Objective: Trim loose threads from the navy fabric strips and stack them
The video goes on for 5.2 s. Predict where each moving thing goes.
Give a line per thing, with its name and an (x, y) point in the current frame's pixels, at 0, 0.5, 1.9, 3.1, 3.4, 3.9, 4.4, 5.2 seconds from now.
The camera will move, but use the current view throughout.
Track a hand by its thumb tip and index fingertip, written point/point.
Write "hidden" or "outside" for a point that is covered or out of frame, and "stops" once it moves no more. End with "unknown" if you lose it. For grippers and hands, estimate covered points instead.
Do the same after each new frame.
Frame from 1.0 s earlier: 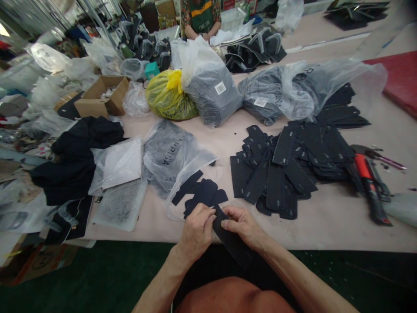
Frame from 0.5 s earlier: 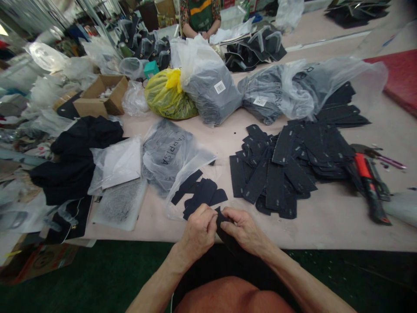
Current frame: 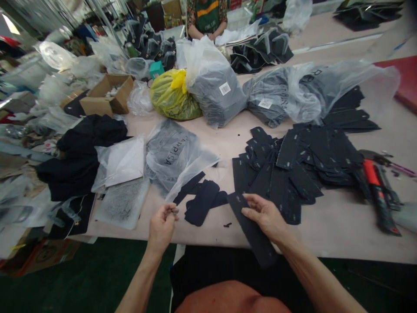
navy fabric strip: (252, 230) (258, 186) (258, 186) hidden hidden hidden hidden hidden
navy fabric strip: (203, 203) (203, 203) (201, 205) (269, 183) (265, 186) (265, 186) (265, 186) hidden
navy fabric strip: hidden hidden hidden (209, 199) (211, 197) (210, 200) (200, 201) (270, 178)
left hand: (173, 213)/(176, 209) (154, 252)/(156, 255) (175, 243)/(177, 255) (199, 212)/(199, 207) (205, 214)/(202, 209) (193, 208)/(197, 207) (198, 204)/(202, 204) (209, 215)/(200, 208)
right hand: (244, 209)/(240, 200) (219, 204)/(215, 198) (215, 211)/(213, 216) (263, 184)/(268, 173) (221, 208)/(218, 197) (214, 208)/(214, 196) (213, 201)/(210, 200) (252, 192)/(253, 185)

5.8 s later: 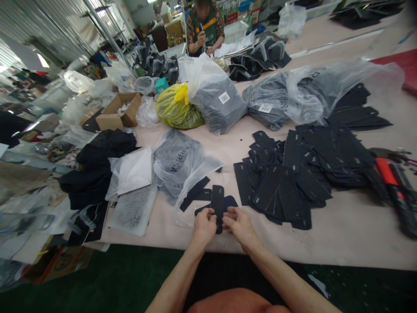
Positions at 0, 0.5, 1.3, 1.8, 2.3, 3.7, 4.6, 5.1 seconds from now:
navy fabric strip: (217, 208) (245, 192) (254, 187) hidden hidden hidden hidden hidden
navy fabric strip: (227, 203) (217, 207) (229, 214) (261, 193) (258, 194) hidden hidden hidden
navy fabric strip: (203, 195) (203, 195) (203, 195) (204, 195) (200, 189) (267, 186) stops
navy fabric strip: (194, 193) (194, 193) (194, 193) (194, 193) hidden (192, 195) (224, 232) (228, 236)
left hand: (214, 217)/(215, 213) (208, 218)/(205, 209) (218, 221)/(218, 221) (201, 206)/(201, 194) unknown
right hand: (225, 217)/(226, 209) (251, 199)/(251, 201) (231, 207)/(231, 213) (264, 188)/(266, 182) (208, 198)/(207, 190) (242, 220)/(242, 223) (225, 221)/(224, 219) (228, 222)/(225, 220)

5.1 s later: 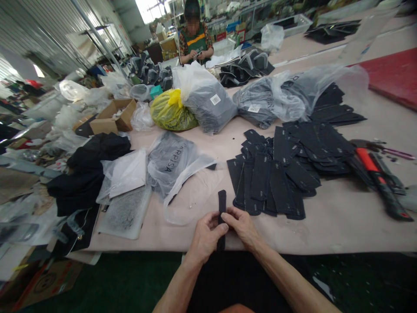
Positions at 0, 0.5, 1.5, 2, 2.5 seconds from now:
navy fabric strip: (221, 219) (207, 214) (249, 187) hidden hidden
navy fabric strip: (223, 219) (227, 218) (249, 196) hidden hidden
large pile of navy fabric strips: (287, 166) (287, 166) (270, 171) (272, 168) (278, 160)
left hand: (228, 225)/(224, 212) (213, 212)/(216, 209) (243, 206)/(237, 197) (246, 192)/(233, 179) (261, 191)/(253, 172)
right hand: (223, 214)/(220, 214) (228, 211)/(229, 214) (244, 200)/(241, 194) (292, 171)/(304, 158) (290, 183)/(309, 179)

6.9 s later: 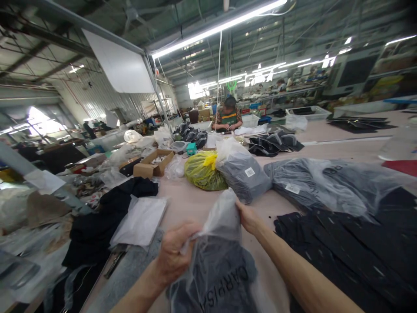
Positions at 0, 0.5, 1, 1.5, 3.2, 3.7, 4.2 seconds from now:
translucent CARPISA plastic bag: (218, 261) (210, 268) (196, 259) (191, 225) (177, 210) (180, 215) (180, 215)
small pile of navy fabric strips: (215, 276) (210, 310) outside outside (227, 306) (235, 305) (222, 283)
left hand: (195, 233)/(203, 233) (161, 233)/(161, 229) (98, 174)/(93, 172) unknown
right hand: (234, 198)/(228, 205) (238, 185)/(239, 188) (232, 151)/(238, 157) (221, 147)/(227, 156) (253, 281)/(251, 262) outside (252, 298)/(248, 268)

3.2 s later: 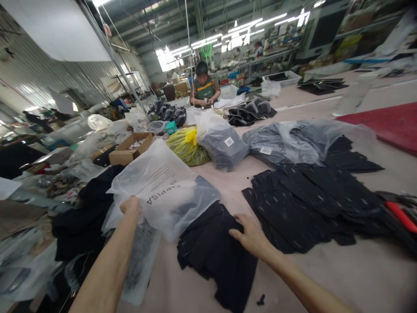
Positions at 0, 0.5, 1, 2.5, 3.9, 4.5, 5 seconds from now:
small pile of navy fabric strips: (215, 250) (222, 247) (212, 237) (211, 243) stops
navy fabric strip: hidden hidden hidden (264, 255) (302, 227) stops
navy fabric strip: hidden hidden hidden hidden (246, 236) (242, 244) (233, 241)
navy fabric strip: hidden hidden hidden hidden (250, 236) (262, 250) (269, 251)
left hand: (138, 189)/(137, 189) (247, 291)/(231, 255) (231, 249)/(216, 231) (241, 263)/(243, 258) (255, 261)/(256, 255) (244, 257)/(237, 253) (236, 254)/(233, 252)
right hand: (234, 227)/(233, 214) (250, 264)/(256, 243) (234, 240)/(231, 220) (267, 258)/(261, 255) (253, 247)/(250, 247) (268, 254)/(261, 253) (272, 258)/(265, 250)

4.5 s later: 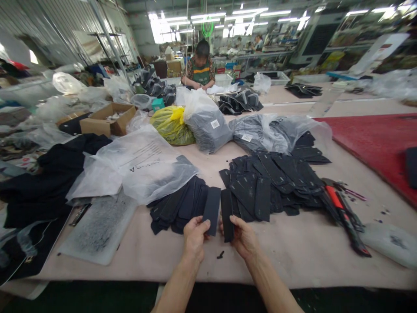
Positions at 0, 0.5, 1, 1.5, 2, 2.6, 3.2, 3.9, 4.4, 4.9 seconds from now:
navy fabric strip: (227, 215) (232, 214) (226, 223) (209, 221) (218, 222) (218, 232) (206, 241) (225, 277) (209, 285) (203, 295)
left hand: (210, 219)/(206, 218) (204, 218)/(202, 218) (210, 218)/(208, 219) (202, 210)/(197, 213) (217, 239)/(222, 233) (207, 235)/(211, 238) (176, 215)/(179, 220) (184, 235)/(187, 231) (183, 250)/(189, 242) (187, 256)/(195, 258)
right hand: (231, 217)/(226, 217) (233, 219)/(229, 214) (226, 228)/(221, 224) (224, 238)/(222, 242) (225, 241)/(223, 245) (223, 247)/(224, 255) (228, 257)/(229, 263) (209, 246)/(213, 247) (196, 251)/(201, 252) (194, 263)/(195, 266)

